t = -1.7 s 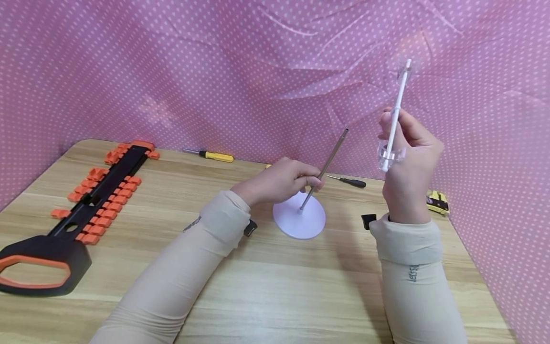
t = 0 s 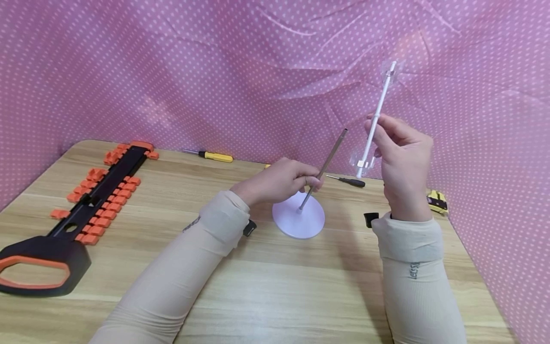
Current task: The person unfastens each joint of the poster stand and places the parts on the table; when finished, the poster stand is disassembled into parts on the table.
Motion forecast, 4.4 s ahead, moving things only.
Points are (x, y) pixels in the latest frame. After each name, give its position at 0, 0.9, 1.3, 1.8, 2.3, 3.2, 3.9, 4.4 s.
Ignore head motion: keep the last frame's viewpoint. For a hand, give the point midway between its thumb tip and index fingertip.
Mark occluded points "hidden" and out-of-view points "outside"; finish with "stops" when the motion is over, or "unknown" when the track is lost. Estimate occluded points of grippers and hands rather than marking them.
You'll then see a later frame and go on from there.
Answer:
white crossbar with clear clips: (376, 118) (372, 123) (372, 125) (370, 126) (369, 128) (374, 132) (369, 136) (361, 145)
right hand: (363, 118) (359, 124) (360, 126) (358, 129) (357, 130) (362, 134) (359, 138) (353, 148)

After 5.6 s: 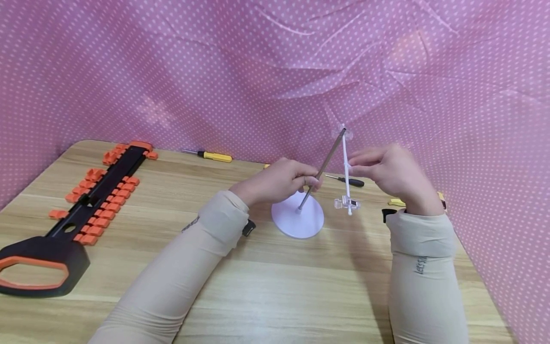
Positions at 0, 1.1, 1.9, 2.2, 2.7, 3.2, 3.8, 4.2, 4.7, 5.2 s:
white crossbar with clear clips: (346, 167) (341, 189) (339, 199) (337, 202) (334, 204) (333, 206) (332, 208) stops
right hand: (342, 168) (338, 186) (335, 196) (334, 198) (331, 199) (329, 202) (328, 204) stops

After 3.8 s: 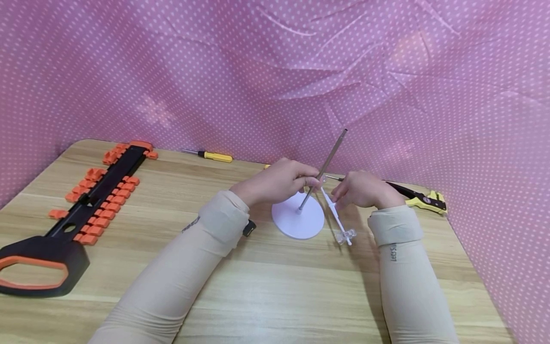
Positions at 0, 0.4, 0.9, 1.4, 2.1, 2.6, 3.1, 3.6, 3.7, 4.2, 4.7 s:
right hand: (329, 205) (328, 206) (328, 207) (330, 207) (331, 208) (332, 209) (327, 196) (331, 150) (335, 143) (330, 152) (327, 153)

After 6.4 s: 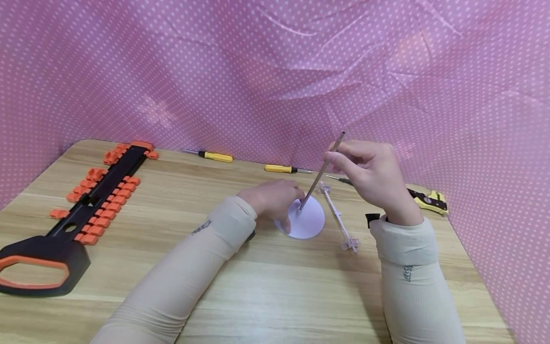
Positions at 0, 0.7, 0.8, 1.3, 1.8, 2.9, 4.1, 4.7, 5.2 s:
thin metal rod: (322, 171) (322, 171) (324, 171) (334, 163) (331, 164) (334, 171) (338, 179) (341, 184) (342, 192)
right hand: (322, 158) (322, 157) (324, 157) (337, 147) (333, 149) (334, 147) (332, 147) (335, 151) (336, 156)

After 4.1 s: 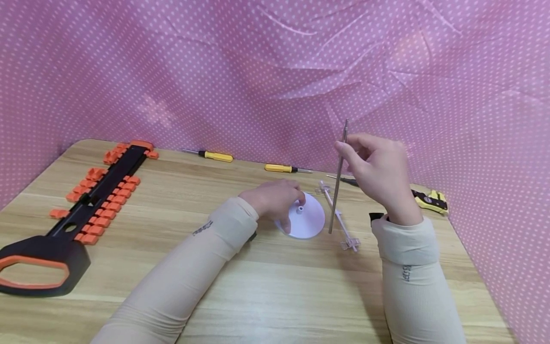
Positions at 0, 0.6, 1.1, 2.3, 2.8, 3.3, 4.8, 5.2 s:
thin metal rod: (338, 179) (341, 183) (342, 192) (346, 203) (352, 213) (353, 218) (346, 221) (348, 222)
right hand: (332, 146) (336, 150) (336, 155) (339, 163) (346, 173) (347, 184) (336, 187) (332, 191)

